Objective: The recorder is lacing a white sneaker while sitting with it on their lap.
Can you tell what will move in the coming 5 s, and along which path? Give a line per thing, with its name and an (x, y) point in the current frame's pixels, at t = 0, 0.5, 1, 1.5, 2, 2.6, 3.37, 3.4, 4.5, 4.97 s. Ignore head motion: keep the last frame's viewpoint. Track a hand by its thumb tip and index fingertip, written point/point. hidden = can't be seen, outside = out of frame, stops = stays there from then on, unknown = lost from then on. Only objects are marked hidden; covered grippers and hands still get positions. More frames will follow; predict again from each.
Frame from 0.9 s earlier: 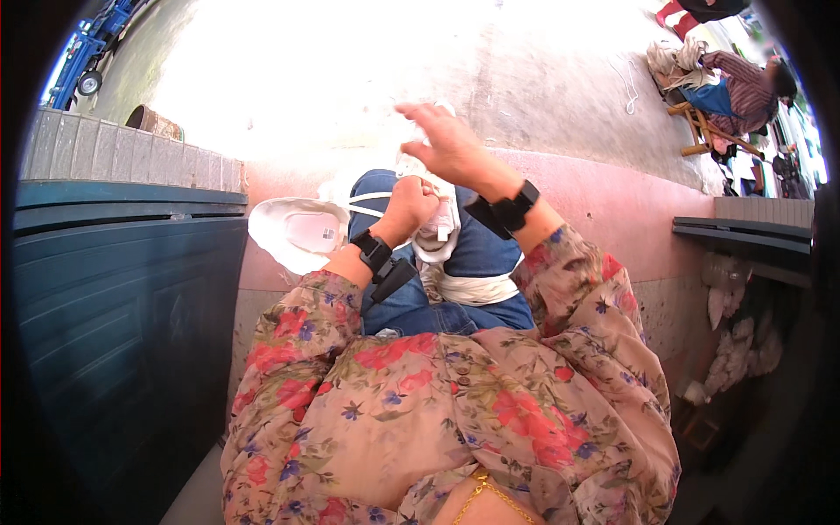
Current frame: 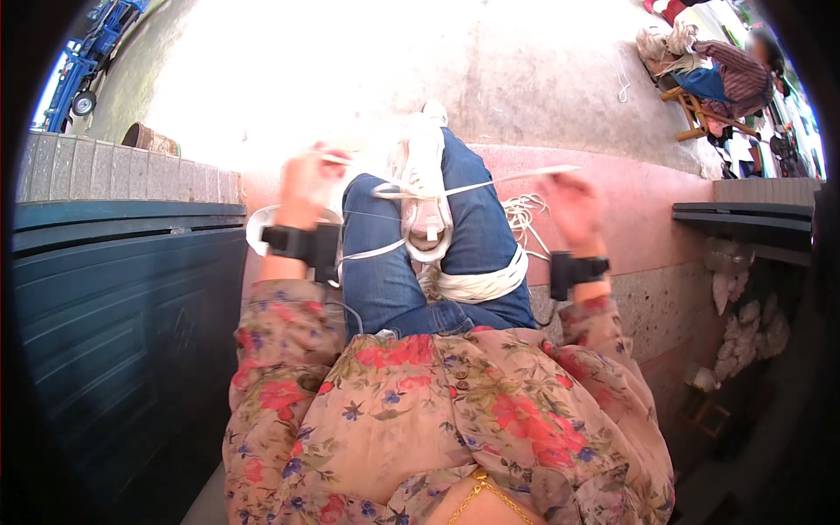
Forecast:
left hand: (335, 154)/(338, 147) (172, 156)/(180, 148) (392, 177)/(383, 184) (408, 206)/(409, 201) (364, 164)/(364, 178) (403, 196)/(398, 199) (410, 197)/(406, 203) (406, 202)/(402, 208) (400, 211)/(396, 211) (399, 214)/(396, 212)
right hand: (574, 185)/(565, 181) (646, 237)/(645, 237) (476, 198)/(476, 194) (445, 202)/(451, 206) (467, 198)/(471, 191) (474, 180)/(475, 180) (459, 206)/(461, 203) (454, 210)/(455, 207) (443, 207)/(445, 201) (434, 214)/(435, 212)

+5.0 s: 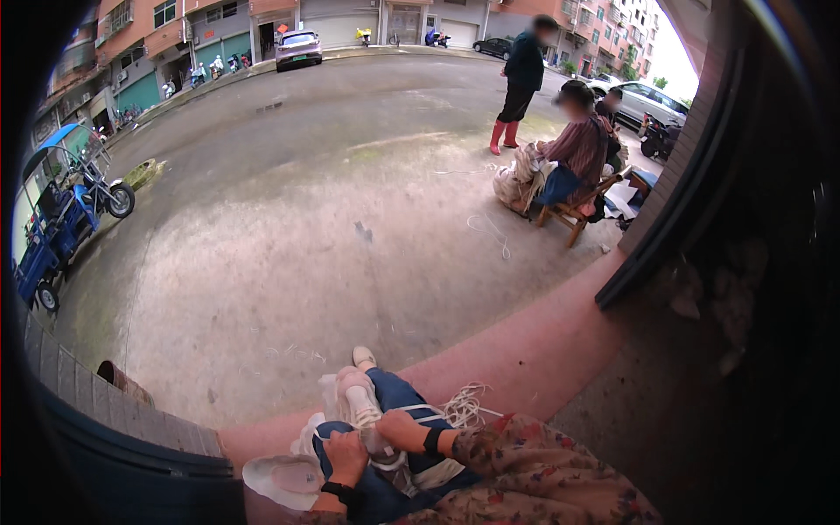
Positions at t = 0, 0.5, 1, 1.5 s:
white shoelace: (367, 421) (374, 415) (392, 412) (405, 405)
left hand: (360, 443)/(357, 442) (365, 426)/(359, 423) (391, 413)/(384, 416) (395, 403)/(392, 414)
right hand: (388, 434)/(388, 432) (402, 442)/(395, 438) (404, 447)/(394, 443) (471, 354)/(465, 349)

